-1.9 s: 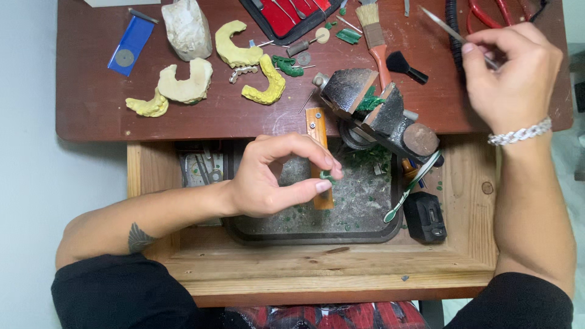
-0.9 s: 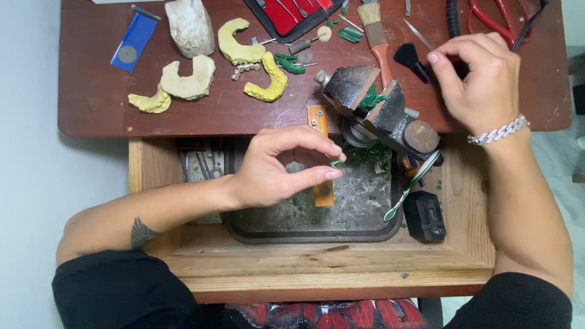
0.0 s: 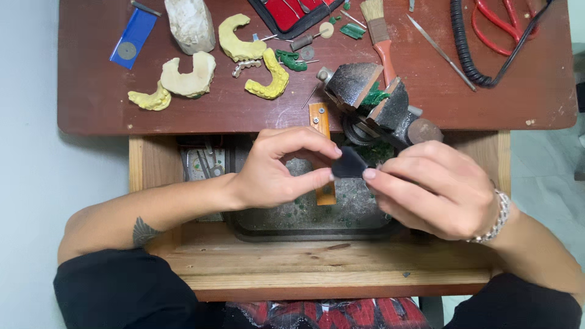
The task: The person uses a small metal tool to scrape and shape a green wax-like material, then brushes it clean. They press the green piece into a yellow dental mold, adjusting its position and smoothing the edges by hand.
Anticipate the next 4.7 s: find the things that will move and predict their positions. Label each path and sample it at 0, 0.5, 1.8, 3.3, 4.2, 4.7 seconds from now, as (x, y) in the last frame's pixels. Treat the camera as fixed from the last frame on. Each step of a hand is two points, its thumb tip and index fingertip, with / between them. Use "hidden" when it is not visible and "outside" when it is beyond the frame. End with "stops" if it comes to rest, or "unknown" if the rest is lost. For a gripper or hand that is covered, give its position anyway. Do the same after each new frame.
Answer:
small black dusting brush: (359, 168) (380, 175) (370, 195) (369, 194) (363, 174) (422, 150)
carved green wax piece: (340, 165) (341, 168) (345, 171) (341, 163) (338, 171) (336, 177)
left hand: (335, 172)/(336, 155) (341, 177)/(336, 165) (339, 183)/(337, 169) (333, 165)/(344, 155) (335, 167)/(339, 151) (334, 172)/(331, 163)
right hand: (380, 193)/(373, 171) (390, 199)/(392, 180) (388, 226)/(375, 206) (378, 213)/(375, 202) (384, 197)/(374, 186) (440, 169)/(450, 150)

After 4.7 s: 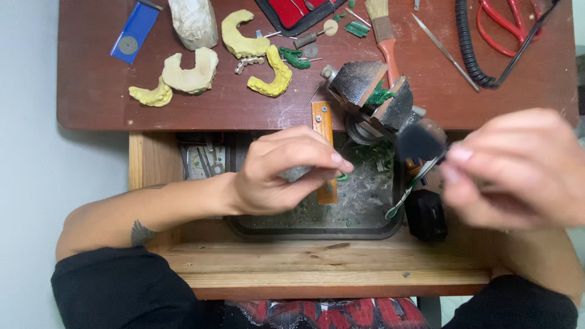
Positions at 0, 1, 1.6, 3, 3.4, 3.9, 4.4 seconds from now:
small black dusting brush: (430, 150) (421, 59) (416, 64) stops
carved green wax piece: (342, 176) (341, 206) (348, 206) (364, 209) (364, 213) (359, 211) (356, 212)
left hand: (339, 171)/(337, 162) (317, 210)/(317, 209) (341, 199)/(327, 190) (350, 221)/(356, 202) (351, 228)/(357, 205) (350, 221)/(353, 204) (345, 221)/(351, 204)
right hand: (447, 170)/(457, 151) (434, 70)/(438, 69) (359, 213)/(367, 205) (366, 217)/(372, 205) (356, 218)/(371, 203) (357, 221)/(366, 202) (357, 223)/(368, 208)

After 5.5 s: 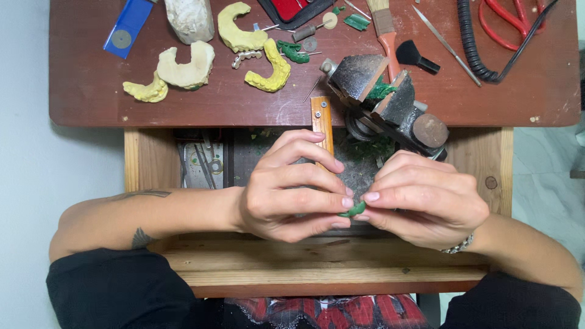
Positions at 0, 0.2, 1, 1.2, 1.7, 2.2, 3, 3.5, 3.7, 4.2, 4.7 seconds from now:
carved green wax piece: (354, 210) (354, 210) (354, 213) (352, 214) (352, 213) (353, 211) (353, 204) (353, 206) (353, 206) (354, 204) (360, 197)
left hand: (347, 224)/(346, 205) (346, 223)/(347, 206) (348, 226)/(346, 208) (349, 226)/(346, 210) (348, 226)/(347, 210) (345, 222)/(347, 208) (351, 215)/(340, 202) (348, 216)/(342, 204) (346, 215)/(340, 203) (349, 216)/(342, 204) (310, 105)/(295, 92)
right hand: (355, 213)/(367, 197) (356, 214)/(368, 198) (353, 216)/(364, 196) (351, 216)/(362, 197) (350, 211)/(364, 197) (352, 216)/(366, 196) (357, 208)/(367, 195) (355, 209)/(367, 196) (354, 209)/(366, 197) (353, 207)/(365, 193) (374, 199)/(371, 189)

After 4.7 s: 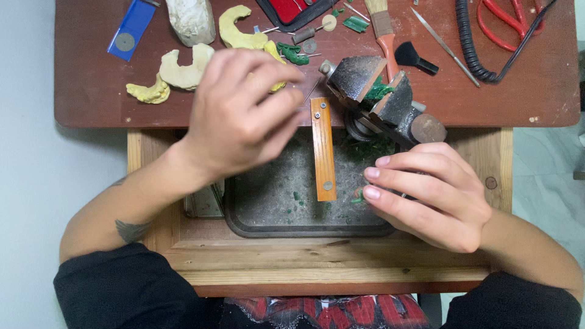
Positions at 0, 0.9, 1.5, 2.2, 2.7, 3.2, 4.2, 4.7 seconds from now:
carved green wax piece: (359, 196) (366, 223) (371, 210) (372, 183) (369, 182) (368, 187) (385, 183) (384, 172)
bright yellow dental mold: (275, 66) (349, 141) (323, 172) (356, 180) (357, 177) (355, 177) (361, 199) (361, 181)
left hand: (310, 106)/(295, 93) (328, 176)/(326, 102) (335, 188)/(321, 154) (342, 206)/(363, 164) (343, 203)/(360, 168) (339, 198)/(349, 167) (330, 255)/(350, 179) (329, 226)/(352, 163)
right hand: (373, 198)/(370, 188) (373, 222)/(369, 205) (373, 208)/(380, 194) (383, 190)/(375, 184) (381, 192)/(377, 181) (370, 191)/(373, 162) (385, 191)/(381, 168) (389, 185)/(385, 166)

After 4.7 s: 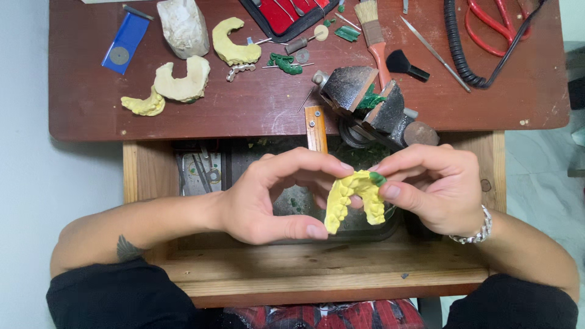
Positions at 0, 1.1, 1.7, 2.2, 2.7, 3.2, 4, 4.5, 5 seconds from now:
carved green wax piece: (378, 179) (383, 191) (368, 206) (373, 202) (371, 204) (370, 207) (372, 212) stops
bright yellow dental mold: (355, 189) (356, 193) (356, 194) (357, 193) (358, 196) (357, 196) (356, 201) (353, 204) (349, 204)
left hand: (324, 235)/(345, 171) (319, 217)/(351, 185) (329, 200)/(349, 187) (332, 203)/(346, 190) (334, 214)/(345, 201) (333, 219)/(345, 208) (325, 226)/(345, 223) (334, 235)/(347, 228) (334, 235)/(347, 230)
right hand: (383, 191)/(379, 172) (385, 202)/(384, 174) (369, 207)/(381, 186) (370, 207)/(385, 186) (376, 210)/(384, 196) (373, 212)/(384, 199) (375, 218)/(378, 213) stops

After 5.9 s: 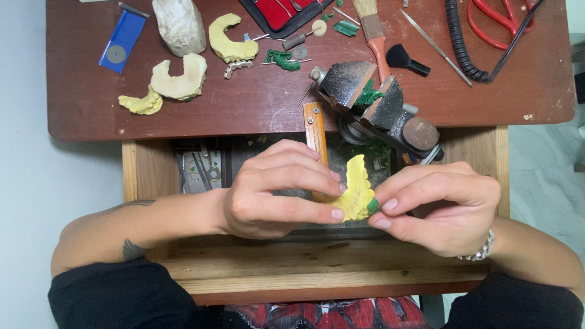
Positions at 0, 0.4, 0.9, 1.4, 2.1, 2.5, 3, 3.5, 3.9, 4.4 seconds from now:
carved green wax piece: (372, 207) (373, 206) (372, 211) (371, 215) (375, 220) (374, 220) (355, 214) (355, 221) (358, 223) hidden
bright yellow dental mold: (356, 194) (358, 194) (358, 196) (359, 198) (361, 209) (360, 209) (354, 199) (356, 203) (355, 202) (343, 202)
left hand: (312, 213)/(340, 214) (319, 211)/(340, 213) (315, 212)/(340, 217) (318, 216)/(341, 219) (315, 212)/(339, 216) (310, 212)/(340, 215) (337, 222)/(338, 199) (321, 215)/(339, 209) (327, 223)/(337, 220) (328, 220)/(336, 220)
right hand: (374, 224)/(389, 209) (373, 227)/(388, 208) (373, 226)/(387, 209) (373, 231)/(386, 212) (373, 230)/(383, 188) (374, 228)/(376, 195) (356, 219)/(369, 188) (356, 220)/(371, 198) (385, 229)/(375, 223) (371, 227)/(364, 216)

